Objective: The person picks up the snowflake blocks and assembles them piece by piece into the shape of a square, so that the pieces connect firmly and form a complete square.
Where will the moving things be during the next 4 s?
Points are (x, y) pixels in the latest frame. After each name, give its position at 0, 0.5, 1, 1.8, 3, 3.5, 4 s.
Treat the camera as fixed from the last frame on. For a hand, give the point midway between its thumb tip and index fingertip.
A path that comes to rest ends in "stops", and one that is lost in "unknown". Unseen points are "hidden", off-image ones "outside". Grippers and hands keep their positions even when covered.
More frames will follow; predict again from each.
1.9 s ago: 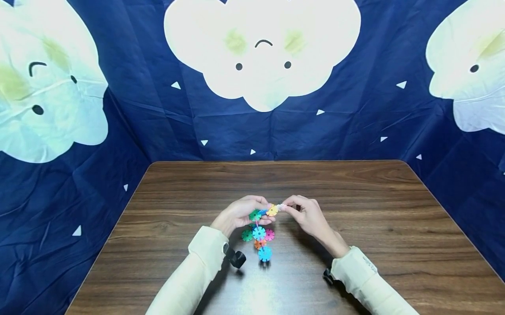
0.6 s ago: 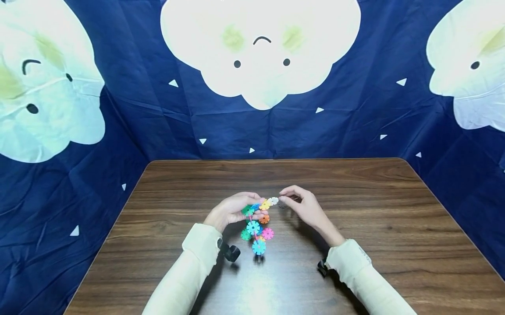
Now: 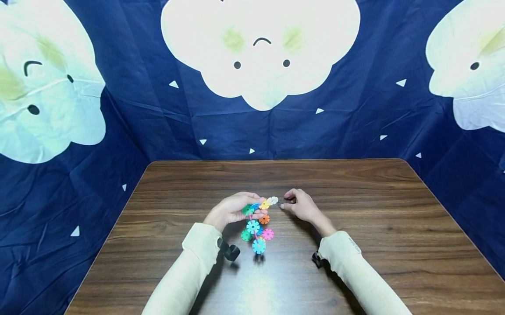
right hand: (277, 202) (276, 207) (275, 205) (273, 198) (269, 200) stops

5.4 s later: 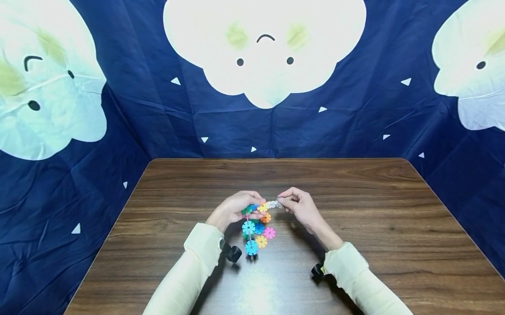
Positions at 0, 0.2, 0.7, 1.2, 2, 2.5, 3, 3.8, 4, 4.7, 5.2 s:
multicolored snowflake block assembly: (252, 222) (252, 222) (252, 221) (251, 217) (252, 218) (249, 218) (253, 218) (256, 219) (256, 221) (268, 226) (267, 230)
gray snowflake block: (279, 203) (279, 203) (277, 201) (275, 195) hidden hidden hidden (270, 190) (269, 193) (264, 201) (263, 203)
pink snowflake block: (270, 233) (270, 233) (270, 233) (270, 233) (269, 232) (270, 231) (280, 196) (281, 191) (277, 194) (273, 199) (272, 202)
left hand: (257, 203) (258, 203) (256, 202) (255, 198) (250, 193) (251, 194) (254, 192) (258, 193) (257, 193) (257, 201) (257, 203)
right hand: (272, 199) (272, 198) (268, 198) (272, 189) (263, 230) (265, 233) (273, 199) (274, 193) (272, 196) (267, 202) (267, 206)

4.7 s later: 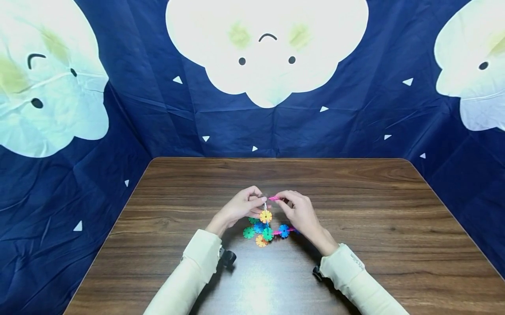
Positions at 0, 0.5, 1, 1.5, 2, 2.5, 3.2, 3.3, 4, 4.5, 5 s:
multicolored snowflake block assembly: (269, 225) (267, 229) (269, 230) (255, 228) (244, 224) (238, 227) (244, 229) (245, 230) (253, 233) stops
gray snowflake block: (265, 200) (264, 202) (265, 202) (253, 200) hidden hidden hidden hidden (252, 206) stops
pink snowflake block: (274, 199) (273, 201) (274, 202) (262, 201) (252, 196) (249, 201) (252, 202) (255, 204) (260, 206) stops
yellow snowflake block: (261, 241) (261, 241) (261, 241) (261, 241) (261, 241) (262, 239) (267, 213) (270, 207) stops
left hand: (258, 200) (258, 202) (259, 202) (247, 201) (238, 197) (233, 200) (237, 202) (239, 203) (246, 205) stops
right hand: (268, 201) (268, 205) (267, 205) (265, 207) (259, 231) (260, 238) (263, 215) (263, 207) stops

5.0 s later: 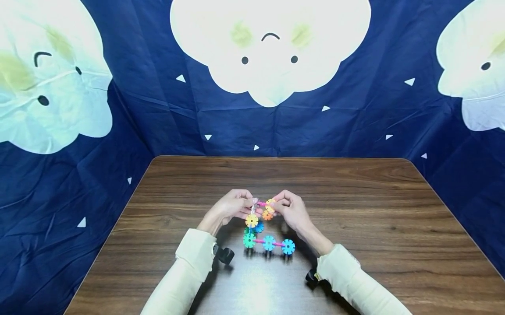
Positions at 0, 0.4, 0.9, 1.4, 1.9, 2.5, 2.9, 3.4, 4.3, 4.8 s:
multicolored snowflake block assembly: (256, 231) (252, 229) (244, 227) (242, 227) (243, 227) (246, 225) (247, 225) (246, 227) (244, 225) (236, 222)
pink snowflake block: (262, 204) (258, 202) (250, 201) (249, 200) (249, 201) (250, 200) (251, 201) (252, 202) (249, 200) (240, 198)
yellow snowflake block: (271, 205) (267, 204) (258, 202) (258, 202) (259, 202) (260, 201) (261, 202) (261, 203) (258, 201) (250, 198)
orange snowflake block: (267, 215) (267, 215) (267, 215) (267, 214) (270, 212) (271, 201) (271, 202) (271, 202) (267, 200) (260, 199)
left hand: (248, 203) (244, 203) (235, 202) (235, 201) (236, 202) (237, 202) (238, 202) (239, 203) (236, 201) (228, 199)
right hand: (265, 204) (262, 200) (261, 205) (260, 216) (264, 213) (264, 202) (264, 203) (264, 204) (259, 201) (258, 210)

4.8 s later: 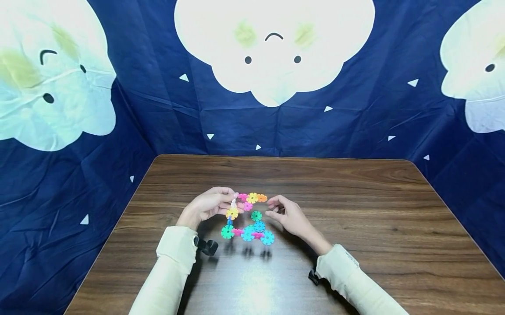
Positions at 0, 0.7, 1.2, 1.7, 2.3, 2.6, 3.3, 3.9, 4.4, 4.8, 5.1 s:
multicolored snowflake block assembly: (238, 221) (236, 223) (237, 223) (238, 223) (243, 224) (246, 224) (244, 231) (240, 244) (237, 247) stops
pink snowflake block: (242, 197) (241, 199) (241, 199) (243, 200) (245, 202) (247, 200) (241, 209) (230, 226) (225, 232) stops
yellow snowflake block: (252, 198) (251, 200) (250, 200) (252, 201) (255, 202) (257, 200) (250, 209) (240, 222) (233, 228) stops
orange snowflake block: (262, 199) (261, 201) (260, 201) (262, 201) (264, 203) (266, 200) (259, 208) (248, 219) hidden hidden hidden
blue snowflake block: (260, 226) (260, 225) (268, 209) (272, 200) (272, 203) (273, 200) (266, 208) (255, 216) (248, 218) (245, 217) (244, 216)
left hand: (230, 198) (229, 200) (229, 200) (230, 201) (233, 201) (234, 200) (227, 211) (219, 221) (234, 223) stops
right hand: (260, 210) (254, 227) (264, 209) (267, 200) (268, 201) (268, 199) (261, 204) (249, 213) (241, 215) (249, 209) (250, 214)

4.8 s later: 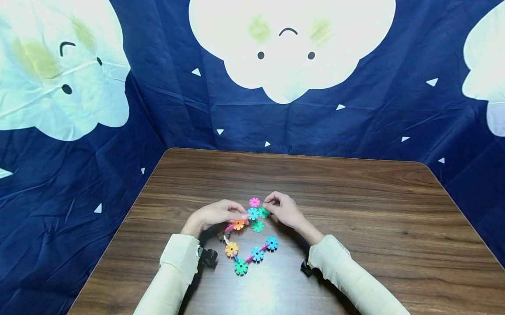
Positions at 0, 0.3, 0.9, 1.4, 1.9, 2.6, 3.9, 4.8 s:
multicolored snowflake block assembly: (243, 242) (243, 242) (242, 242) (246, 242) (248, 243) (254, 243) (250, 242) (253, 238)
gray snowflake block: (223, 236) (222, 236) (222, 235) (226, 240) (228, 245) (237, 252) (233, 251) (236, 248)
pink snowflake block: (230, 229) (229, 229) (228, 228) (232, 232) (233, 235) (240, 240) (235, 239) (237, 237)
blue snowflake block: (252, 214) (252, 212) (250, 212) (248, 209) (250, 211) (250, 212) (243, 211) (243, 208)
dark green snowflake block: (263, 213) (262, 212) (265, 213) (260, 209) (256, 214) (257, 213) (251, 213) (251, 209)
light green snowflake block: (258, 226) (258, 226) (258, 226) (258, 226) (258, 226) (258, 226) (258, 225) (260, 209)
left hand: (240, 219) (240, 217) (238, 213) (237, 211) (238, 212) (239, 215) (234, 212) (233, 209)
right hand: (257, 205) (257, 211) (261, 214) (255, 210) (253, 215) (252, 216) (250, 227) (256, 209)

